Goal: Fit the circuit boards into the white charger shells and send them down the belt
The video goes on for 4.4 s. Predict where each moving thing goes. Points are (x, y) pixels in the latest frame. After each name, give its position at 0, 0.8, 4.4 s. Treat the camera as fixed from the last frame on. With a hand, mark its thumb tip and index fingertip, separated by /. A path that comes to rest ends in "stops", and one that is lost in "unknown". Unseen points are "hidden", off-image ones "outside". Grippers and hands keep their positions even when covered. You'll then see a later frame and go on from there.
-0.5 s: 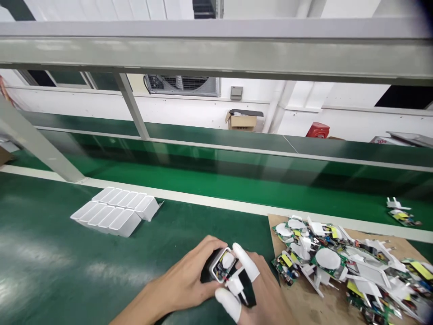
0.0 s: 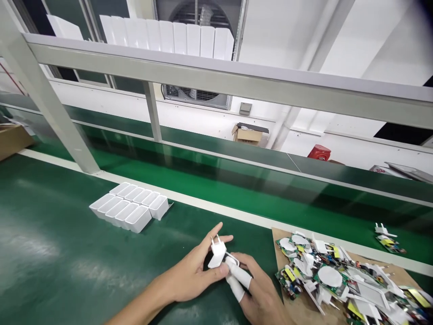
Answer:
white charger shell: (228, 264) (228, 262) (258, 235)
circuit board with plug cap: (220, 255) (231, 254) (263, 221)
left hand: (227, 266)/(221, 223) (227, 285)/(227, 231) (199, 212)/(203, 200)

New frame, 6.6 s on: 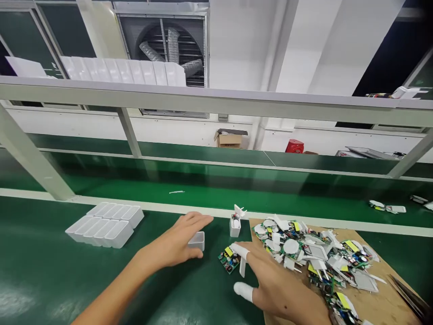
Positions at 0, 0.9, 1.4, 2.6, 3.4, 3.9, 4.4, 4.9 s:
white charger shell: (196, 242) (200, 255) (204, 255) (206, 261) (208, 263) (209, 263) (214, 257) (212, 259)
circuit board with plug cap: (229, 259) (214, 252) (205, 241) (202, 241) (202, 239) (205, 240) (197, 244) (196, 238)
left hand: (199, 254)/(217, 222) (197, 276)/(203, 240) (201, 266)/(208, 231) (203, 262)/(214, 236) (207, 269)/(215, 238) (208, 270)/(216, 240) (205, 262)/(209, 231) (207, 266)/(203, 224)
right hand: (246, 280)/(233, 247) (233, 267)/(225, 244) (230, 265)/(223, 243) (228, 269)/(218, 244) (228, 268)/(218, 243) (226, 270)/(218, 242) (219, 267)/(210, 250) (220, 265)/(207, 258)

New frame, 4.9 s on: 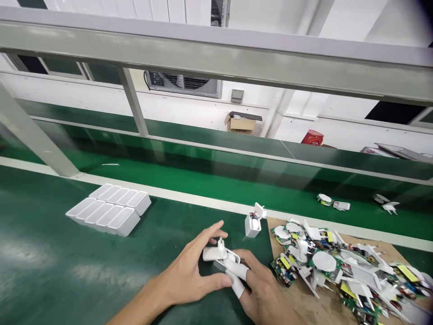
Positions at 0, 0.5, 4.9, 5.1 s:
white charger shell: (227, 262) (229, 261) (243, 225) (243, 225)
circuit board with plug cap: (222, 255) (222, 255) (245, 213) (245, 213)
white charger shell: (125, 222) (125, 222) hidden (200, 239)
circuit board with plug cap: (385, 203) (385, 203) (281, 187) (247, 187)
left hand: (226, 278)/(220, 224) (221, 261)/(225, 241) unknown
right hand: (240, 275)/(225, 266) (240, 275)/(226, 259) (294, 171)/(291, 174) (286, 187)/(280, 195)

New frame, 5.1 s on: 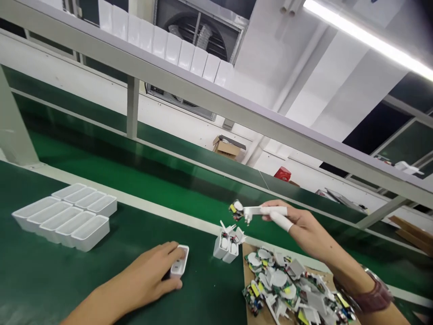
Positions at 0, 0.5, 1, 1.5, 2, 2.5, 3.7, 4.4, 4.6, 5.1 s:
white charger shell: (179, 261) (168, 263) (172, 268) (189, 277) (189, 280) (190, 282) (205, 286) (210, 281) (204, 286) (205, 286)
circuit board with plug cap: (237, 211) (195, 312) (195, 308) (206, 283) (204, 285) (205, 285) (212, 292) (202, 277) (198, 283) (197, 281)
left hand: (174, 278)/(183, 265) (165, 282)/(171, 264) (165, 299)/(179, 238) (182, 291)/(199, 246) (183, 292)/(204, 250) (186, 292)/(205, 251) (191, 304)/(208, 257) (196, 293)/(196, 239) (200, 313)/(202, 247) (194, 283)/(204, 268)
right hand: (269, 215)/(262, 222) (220, 323)/(211, 301) (214, 320)/(203, 284) (224, 307)/(220, 280) (222, 307)/(217, 275) (224, 304)/(219, 274) (217, 309)/(219, 278) (217, 299)/(209, 283) (214, 305)/(202, 294) (210, 300)/(205, 279)

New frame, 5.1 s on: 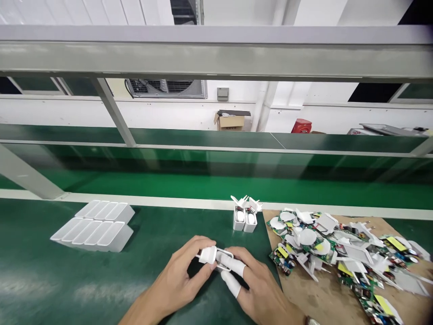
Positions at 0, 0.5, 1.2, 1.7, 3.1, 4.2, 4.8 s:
white charger shell: (223, 259) (222, 257) (213, 246) (229, 221) stops
circuit board with plug cap: (214, 256) (213, 252) (222, 231) (230, 208) stops
white charger shell: (116, 237) (116, 237) (116, 237) (116, 237) (196, 247) (201, 248) (201, 248)
circuit board with plug cap: hidden hidden hidden hidden (228, 272) (217, 271) (214, 296)
left hand: (209, 260)/(215, 246) (214, 266)/(213, 236) (211, 255)/(210, 218) (213, 236)/(212, 204) (195, 256)/(200, 234) (197, 266)/(198, 229) (201, 267)/(199, 226)
right hand: (230, 271)/(219, 255) (226, 270)/(215, 257) (228, 268)/(221, 244) (233, 274)/(217, 263) (241, 279)/(235, 253) (242, 280)/(222, 254) (240, 296)/(213, 270)

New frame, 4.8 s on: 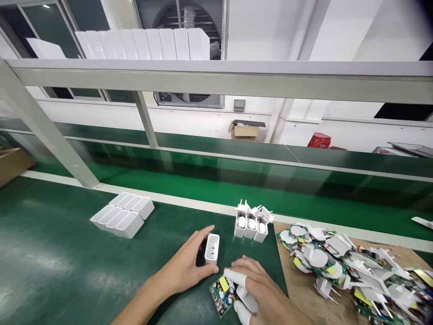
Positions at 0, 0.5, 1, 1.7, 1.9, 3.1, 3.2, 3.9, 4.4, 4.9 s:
white charger shell: (212, 249) (220, 257) (221, 258) (224, 259) (224, 259) (228, 261) (230, 265) (231, 259) stops
circuit board with plug cap: (223, 294) (234, 261) (233, 262) (235, 261) (235, 261) (238, 264) (238, 267) (231, 252) (226, 253) (223, 260)
left hand: (211, 266)/(212, 228) (216, 265)/(222, 232) (214, 264)/(225, 233) (216, 267)/(228, 235) (217, 267)/(228, 236) (221, 270)/(231, 237) (223, 275)/(231, 238) (229, 280)/(221, 229) (230, 280)/(221, 230) (224, 265)/(224, 253)
right hand: (248, 301)/(224, 270) (252, 276)/(245, 252) (251, 278)/(243, 251) (255, 277)/(246, 248) (255, 276)/(245, 252) (252, 281)/(241, 253) (247, 280)/(241, 254) (244, 274)/(230, 262) (249, 280)/(233, 271) (244, 278)/(230, 260)

